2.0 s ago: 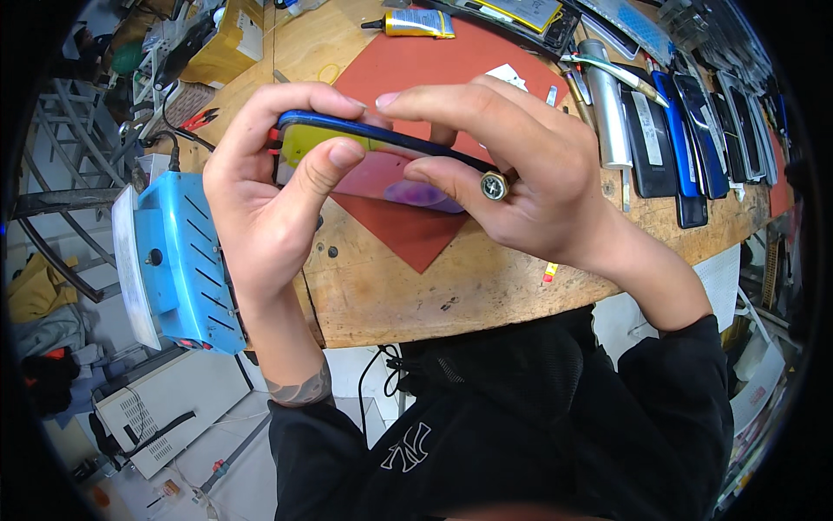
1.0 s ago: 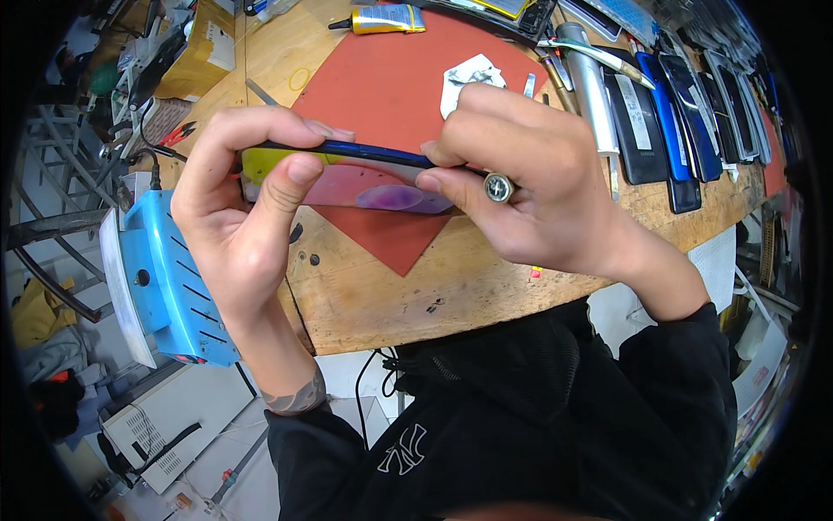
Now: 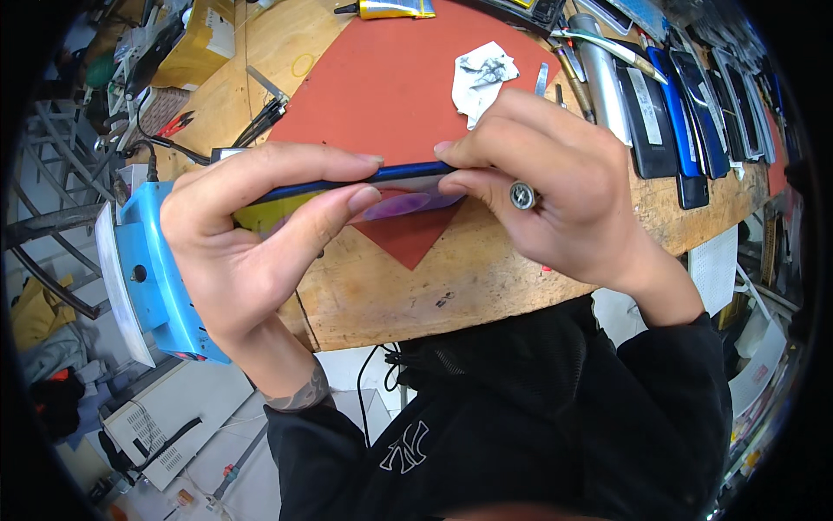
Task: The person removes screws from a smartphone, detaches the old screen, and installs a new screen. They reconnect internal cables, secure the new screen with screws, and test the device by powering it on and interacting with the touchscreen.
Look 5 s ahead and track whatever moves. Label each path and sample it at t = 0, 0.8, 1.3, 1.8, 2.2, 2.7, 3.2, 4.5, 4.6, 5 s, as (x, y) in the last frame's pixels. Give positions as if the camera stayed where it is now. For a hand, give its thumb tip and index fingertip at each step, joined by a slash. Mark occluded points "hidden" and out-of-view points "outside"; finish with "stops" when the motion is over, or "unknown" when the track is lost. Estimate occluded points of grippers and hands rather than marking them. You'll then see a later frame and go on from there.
blue smartphone: (364, 193) (378, 124) (341, 122) (357, 122) (353, 124) (357, 142) (359, 139) (388, 115) (388, 115) (389, 94)
small brass-colored screwdriver: (523, 195) (538, 132) (477, 135) (481, 29) (481, 68) hidden hidden hidden hidden hidden
left hand: (349, 189)/(345, 155) (279, 82)/(302, 60) (298, 82)/(275, 40) (265, 73)/(301, 29) (260, 72)/(292, 40) (224, 91)/(272, 41) (219, 85)/(282, 40) (392, 146)/(296, 20) (389, 146)/(293, 15) (412, 169)/(261, 21)
right hand: (460, 180)/(461, 154) (473, 143)/(481, 124) (416, 149)/(416, 130) (385, 46)/(372, 5) (399, 88)/(387, 63) (396, 91)/(335, 173) (434, 62)/(338, 140) (461, 48)/(369, 93) (461, 44)/(370, 88) (484, 21)/(363, 73)

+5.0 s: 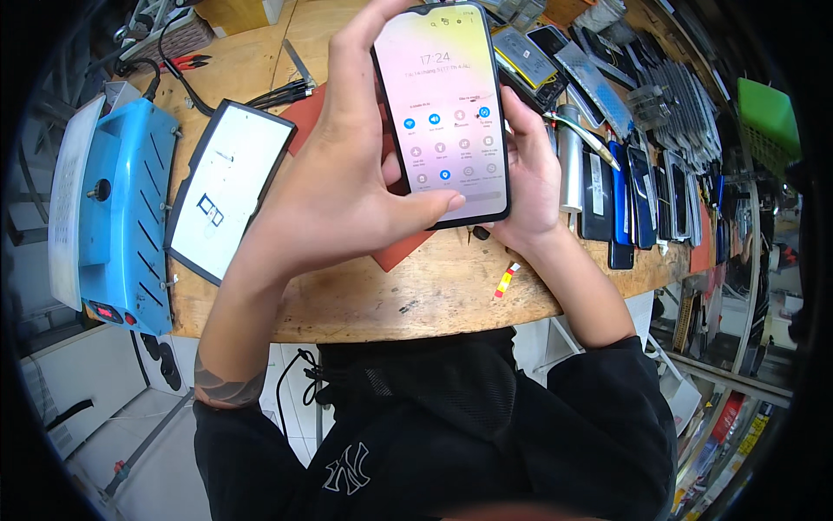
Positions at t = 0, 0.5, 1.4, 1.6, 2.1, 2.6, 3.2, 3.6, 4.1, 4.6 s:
blue smartphone: (444, 115) (448, 114) (370, 147) (401, 167) (404, 194) (378, 203) (366, 208) (384, 181) (397, 173) (387, 190)
small brass-colored screwdriver: hidden hidden hidden (532, 148) (499, 202) (485, 201) (434, 211) (430, 146) (402, 128) (433, 178)
SIM card tray: (210, 210) (210, 210) (210, 210) (210, 210) (210, 210) (210, 210) (210, 210) (210, 210) (217, 201) (302, 187)
left hand: (459, 173)/(377, 6) (465, 158)/outside (362, 186)/(355, 138) (367, 200)/(368, 167) (374, 201)/(383, 167) (348, 216)/(348, 184) (332, 225)/(331, 198) (243, 216)/(228, 182) (220, 214)/(203, 198) (297, 194)/(296, 168)
right hand: (520, 91)/(423, 90) (522, 87)/(434, 72) (441, 75)/(434, 23) (438, 149)/(427, 114) (464, 177)/(461, 165) (450, 186)/(441, 175) (417, 191)/(391, 183) (402, 147)/(389, 141) (379, 141)/(375, 130) (402, 183)/(399, 149)

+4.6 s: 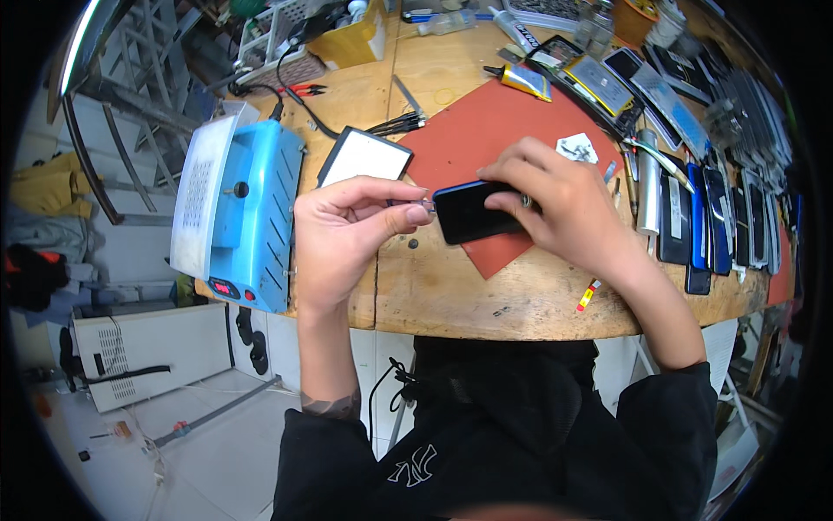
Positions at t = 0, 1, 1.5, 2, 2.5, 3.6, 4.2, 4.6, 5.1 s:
blue smartphone: (488, 210) (501, 229) (498, 232) (495, 227) (488, 232) (544, 219) (543, 221) (541, 222) (553, 206)
small brass-colored screwdriver: (526, 201) (514, 229) (515, 229) (518, 217) (521, 203) (564, 230) (578, 232) (565, 234) (593, 227)
SIM card tray: (419, 203) (489, 209) (490, 209) (497, 202) (500, 189) (534, 187) (546, 199) (538, 197) (533, 185)
left hand: (415, 209)/(414, 188) (473, 206)/(474, 191) (486, 206)/(486, 192) (495, 207)/(490, 188) (497, 184)/(492, 173) (523, 179)/(524, 170) (543, 202)/(540, 193) (541, 211)/(539, 185) (527, 189)/(527, 169)
right hand: (500, 204)/(498, 175) (505, 225)/(508, 210) (506, 224)/(504, 207) (507, 217)/(504, 202) (507, 212)/(507, 193) (526, 224)/(524, 205) (545, 214)/(545, 203) (542, 210)/(544, 200) (566, 221)/(571, 191)

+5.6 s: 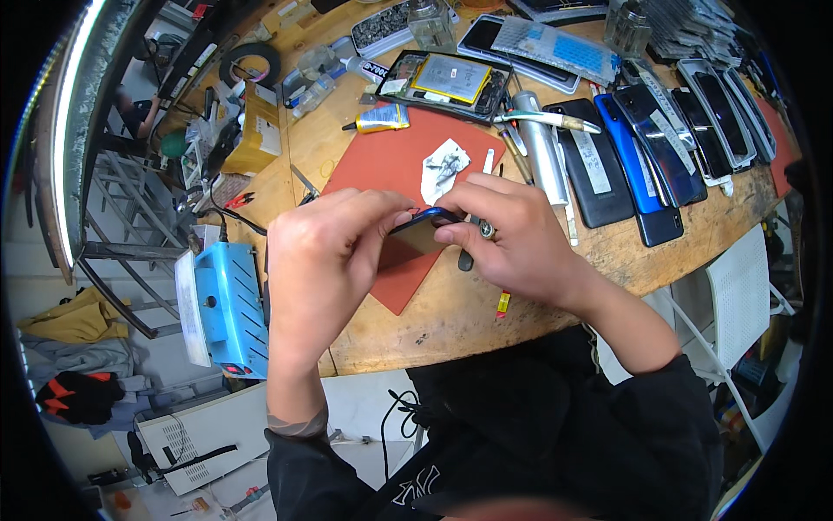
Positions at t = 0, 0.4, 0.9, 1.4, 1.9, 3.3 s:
blue smartphone: (413, 237) (419, 235) (425, 237) (413, 245) (359, 241) (372, 202)
small brass-colored screwdriver: (487, 229) (501, 220) (508, 230) (512, 231) hidden (405, 156)
left hand: (390, 216)/(398, 207) (397, 203)/(406, 194) (399, 223)/(407, 205) (447, 236)/(461, 155) (305, 189)/(371, 142) (378, 208)/(367, 167)
right hand: (444, 235)/(446, 213) (456, 224)/(458, 199) (458, 225)/(453, 199) (465, 217)/(457, 193) (363, 196)/(347, 178) (276, 84)/(277, 76)

